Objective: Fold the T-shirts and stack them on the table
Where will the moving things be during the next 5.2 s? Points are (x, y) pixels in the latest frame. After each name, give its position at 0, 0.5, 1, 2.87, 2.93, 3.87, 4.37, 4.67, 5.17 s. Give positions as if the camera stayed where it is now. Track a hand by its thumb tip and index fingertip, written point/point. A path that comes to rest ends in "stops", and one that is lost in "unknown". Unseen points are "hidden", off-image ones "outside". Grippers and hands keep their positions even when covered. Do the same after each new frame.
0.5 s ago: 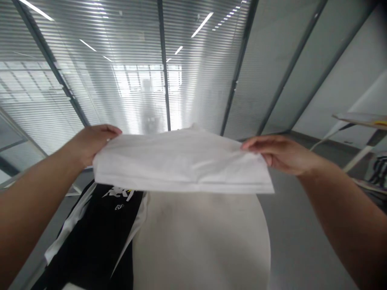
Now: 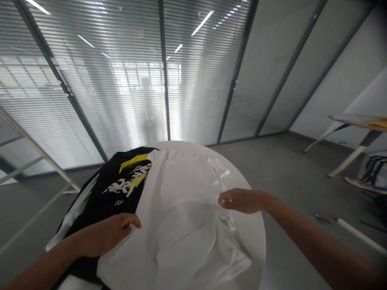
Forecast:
plain white T-shirt: (180, 217) (182, 215) (186, 215) (181, 198) (181, 199) (184, 200) stops
left hand: (133, 226)/(141, 225) (138, 220)/(134, 229) (167, 199)/(170, 190) unknown
right hand: (223, 207)/(221, 209) (213, 197)/(209, 185) (216, 229)/(206, 213) (176, 173)/(175, 170) (176, 173)/(175, 170) (177, 173)/(175, 168) (170, 175)/(167, 171) (169, 177)/(165, 173) (167, 179)/(163, 177)

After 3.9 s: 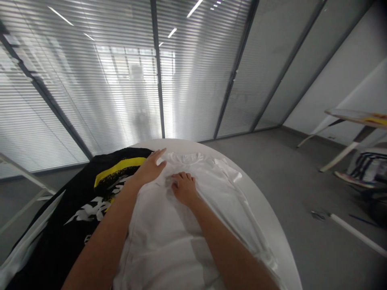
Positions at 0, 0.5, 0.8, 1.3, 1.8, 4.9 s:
plain white T-shirt: (184, 222) (185, 221) (185, 222) (185, 222) (188, 219) (192, 219)
right hand: (174, 184)/(172, 177) (166, 189)/(161, 183) (164, 191)/(158, 185) (161, 194)/(157, 191) (197, 171)/(193, 170) (239, 162)/(236, 158)

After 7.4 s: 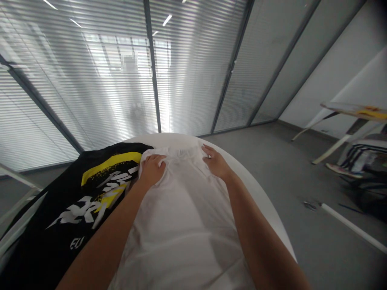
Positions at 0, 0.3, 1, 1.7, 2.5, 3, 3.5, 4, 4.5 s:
plain white T-shirt: (183, 216) (178, 219) (174, 221) (162, 221) (170, 219) (167, 218) (169, 219) (167, 210) (166, 208)
left hand: (163, 161)/(166, 157) (167, 151)/(172, 147) (167, 156)/(169, 152) (145, 152)/(149, 143) (146, 157)/(146, 154) (152, 173)/(151, 166) (166, 176)/(167, 170) (162, 174)/(164, 166) (162, 173)/(165, 166)
right hand: (206, 157)/(201, 147) (186, 166)/(176, 152) (182, 185)/(183, 177) (154, 180)/(151, 177) (184, 170)/(181, 167) (182, 185)/(175, 179) (199, 181)/(195, 184) (181, 154)/(177, 150) (179, 151)/(177, 150)

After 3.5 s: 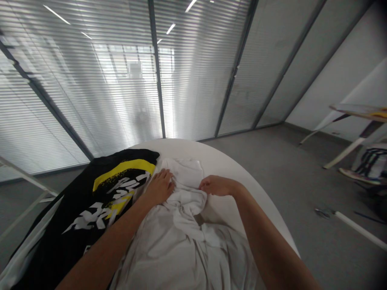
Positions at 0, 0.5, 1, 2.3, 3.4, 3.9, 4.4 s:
plain white T-shirt: (175, 226) (173, 217) (172, 215) (171, 215) (182, 217) (181, 239) (186, 234)
left hand: (171, 182)/(173, 177) (168, 181)/(170, 173) (168, 180)/(171, 172) (168, 175)/(169, 167) (167, 192)/(172, 181) (164, 248)/(169, 226) (184, 252)/(181, 225)
right hand: (204, 188)/(200, 191) (186, 161)/(183, 156) (184, 158)/(182, 157) (177, 166)/(175, 168) (188, 174)/(185, 166) (209, 244)/(209, 214) (231, 221)/(238, 201)

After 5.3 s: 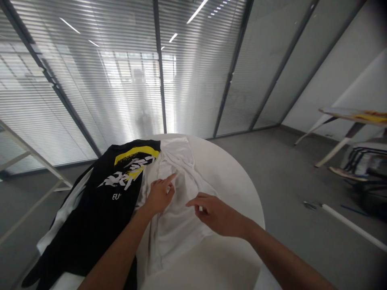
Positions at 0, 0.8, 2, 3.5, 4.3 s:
left hand: (172, 187)/(176, 174) (157, 188)/(162, 188) (154, 187)/(160, 185) (185, 225)/(178, 215) (169, 234)/(179, 243)
right hand: (199, 209)/(186, 207) (164, 241)/(152, 250) (193, 188)/(190, 182) (194, 189)/(193, 184) (189, 204)/(186, 191)

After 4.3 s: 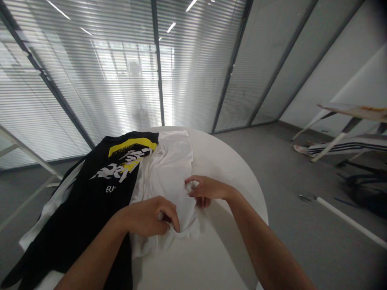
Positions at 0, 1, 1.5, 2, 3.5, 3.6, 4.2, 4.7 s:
plain white T-shirt: (169, 187) (170, 189) (170, 187) (172, 188) (173, 197) (173, 204) (173, 211) (174, 216)
left hand: (167, 228)/(179, 237) (154, 210)/(152, 209) (139, 213)/(145, 213) (152, 204)/(153, 200) (156, 195)/(160, 192) (155, 199)/(159, 201) (167, 187)/(167, 183) (167, 187)/(166, 193)
right hand: (188, 195)/(185, 183) (213, 227)/(191, 207) (205, 215)/(206, 206) (186, 236)/(185, 212) (194, 188)/(185, 184) (195, 191)/(186, 191) (188, 183)/(189, 186) (188, 182)/(189, 184)

